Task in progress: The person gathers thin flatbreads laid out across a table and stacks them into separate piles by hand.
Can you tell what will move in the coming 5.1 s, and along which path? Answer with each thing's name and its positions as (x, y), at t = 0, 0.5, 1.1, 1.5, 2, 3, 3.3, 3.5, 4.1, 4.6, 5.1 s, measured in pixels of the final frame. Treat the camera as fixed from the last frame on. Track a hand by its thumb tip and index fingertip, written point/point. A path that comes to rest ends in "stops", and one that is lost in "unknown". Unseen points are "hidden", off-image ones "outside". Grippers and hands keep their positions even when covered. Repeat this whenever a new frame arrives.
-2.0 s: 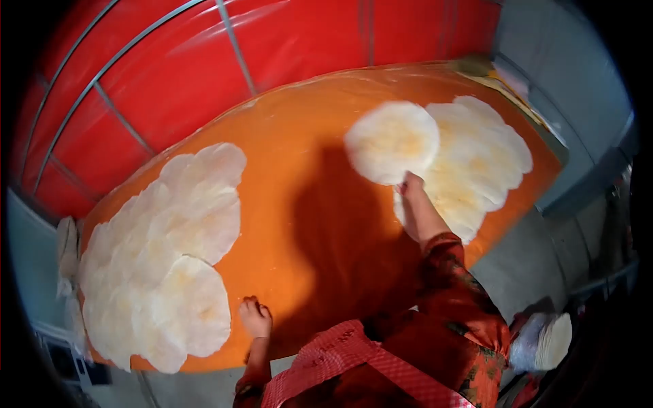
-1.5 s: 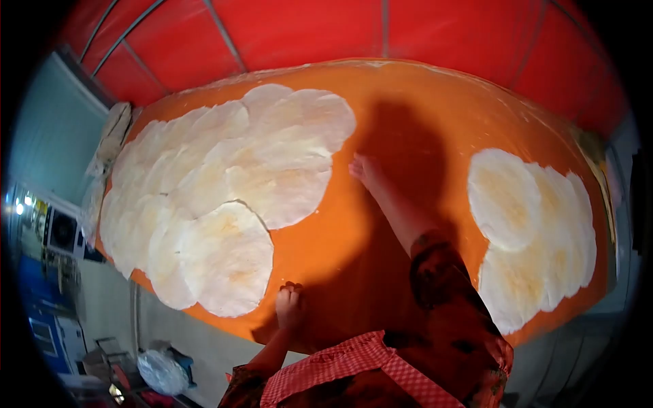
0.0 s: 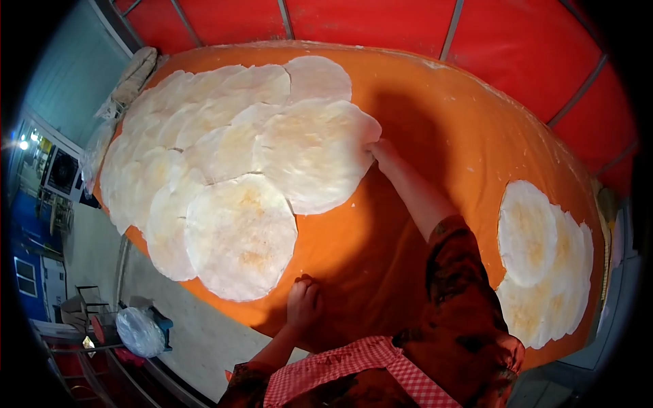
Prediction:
thin round flatbread: (316, 155) (424, 227) (427, 242) (419, 261) (417, 243) (427, 240) (427, 239) (447, 220) (490, 314) (544, 306) (482, 279)
right hand: (365, 143)/(362, 144) (478, 260)/(479, 257) (410, 287)/(416, 270) (447, 257)/(445, 244) (404, 284)/(403, 271) (394, 285)/(402, 269) (401, 273)/(402, 261) (457, 240)/(458, 234) (473, 349)/(472, 345) (557, 313)/(558, 302) (479, 329)/(477, 325)

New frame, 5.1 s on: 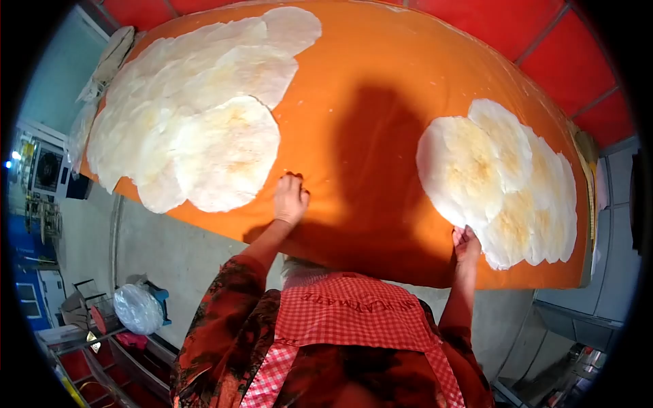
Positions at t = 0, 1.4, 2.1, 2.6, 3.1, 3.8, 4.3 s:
thin round flatbread: (459, 170) (449, 159) (449, 159) (449, 159) (449, 159) (449, 159) hidden
thin round flatbread: (253, 78) (244, 76) (252, 84) (251, 69) (444, 63) (437, 97) (437, 97)
thin round flatbread: (292, 30) (292, 30) (292, 30) (292, 30) (292, 30) (289, 32) (291, 52)
left hand: (302, 190)/(300, 179) (201, 190)/(199, 191) (205, 190)/(202, 188) (211, 192)/(210, 189) (209, 191)/(207, 189) stops
right hand: (468, 228)/(465, 224) (211, 85)/(205, 78) (231, 123)/(226, 109) (251, 79)/(250, 80) (436, 104)/(438, 106) (262, 65)/(261, 57) (275, 69)/(270, 66)

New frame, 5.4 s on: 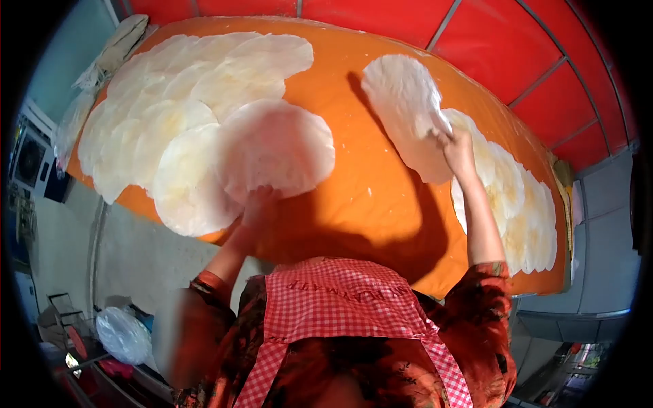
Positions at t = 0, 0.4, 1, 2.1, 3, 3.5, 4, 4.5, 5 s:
thin round flatbread: (406, 114) (336, 87) (273, 152) (279, 156) (442, 196) (442, 194) (446, 200) stops
left hand: (275, 199)/(275, 196) (291, 220)/(287, 209) (301, 228)/(295, 214) (289, 234)/(287, 225) (292, 234)/(291, 227) (292, 233)/(291, 228) (292, 234)/(291, 230) (289, 235)/(288, 228) (288, 229)/(286, 225)
right hand: (434, 131)/(433, 130) (337, 99)/(335, 93) (304, 194)/(292, 183) (296, 198)/(289, 192) (450, 236)/(448, 236) (449, 235)/(446, 236) (453, 244)/(452, 244) (451, 244)/(454, 237) (457, 246)/(460, 252)

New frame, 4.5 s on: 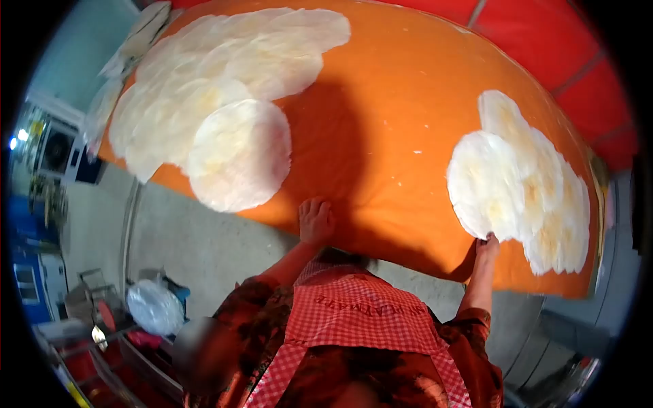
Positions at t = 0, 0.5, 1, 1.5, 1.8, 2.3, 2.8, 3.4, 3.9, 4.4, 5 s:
left hand: (326, 213)/(325, 206) (325, 208)/(323, 203) (405, 138)/(405, 135) (485, 101)/(485, 101) (490, 101)/(488, 103) (490, 107)/(489, 108) (484, 109)/(481, 109) (483, 114)/(480, 113) (487, 120)/(485, 118) (479, 116)/(478, 118) (485, 115)/(484, 114)
right hand: (488, 232)/(492, 225) (493, 236)/(496, 242) (485, 151)/(497, 145) (485, 137)/(498, 135) (486, 138)/(500, 137) (486, 137)/(499, 133) (478, 125)/(490, 120) stops

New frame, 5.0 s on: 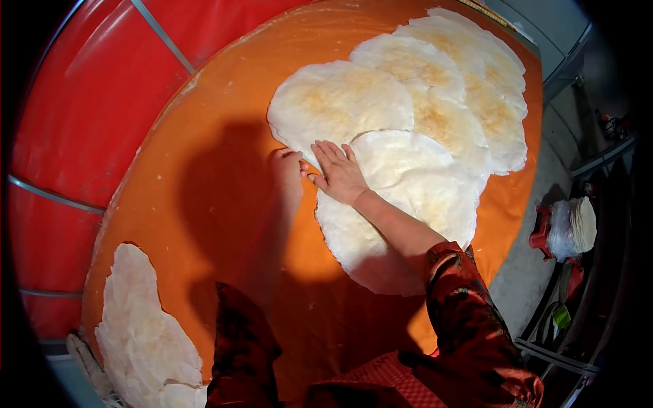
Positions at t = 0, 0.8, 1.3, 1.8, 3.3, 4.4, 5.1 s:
thin round flatbread: (227, 405) (227, 405) (227, 405) (227, 405) (227, 405) outside (218, 396)
left hand: (302, 153)/(300, 154) (278, 140)/(277, 141) (283, 134)/(282, 136) (286, 130)/(284, 135) (286, 385)/(271, 376) outside outside

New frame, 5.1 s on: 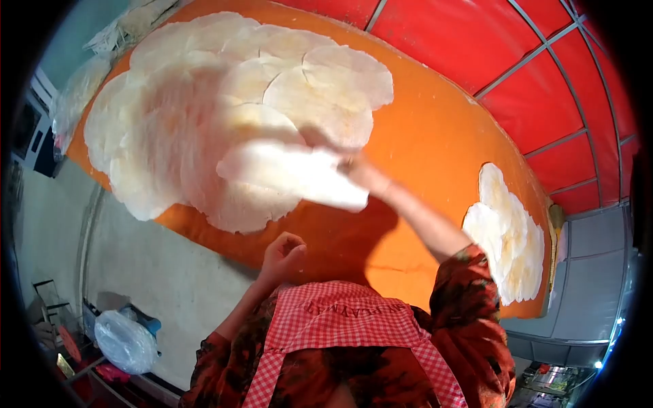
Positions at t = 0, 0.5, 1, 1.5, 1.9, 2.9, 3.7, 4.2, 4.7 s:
thin round flatbread: (296, 173) (338, 4) (345, 57) (347, 55) (350, 58) (355, 59) (486, 104) (494, 183) (482, 177)
left hand: (302, 246)/(299, 245) (304, 233)/(298, 232) (304, 223)/(301, 220) (303, 217)/(300, 213) (303, 218)/(301, 215) (305, 224)/(302, 222) (315, 204)/(313, 202) (315, 216)/(314, 216) (307, 233)/(305, 233)
right hand: (338, 167)/(331, 163) (394, 25)/(389, 17) (354, 100)/(351, 87) (338, 100)/(339, 86) (342, 98)/(342, 83) (349, 106)/(348, 89) (486, 147)/(484, 146) (469, 204)/(462, 203) (365, 140)/(361, 143)

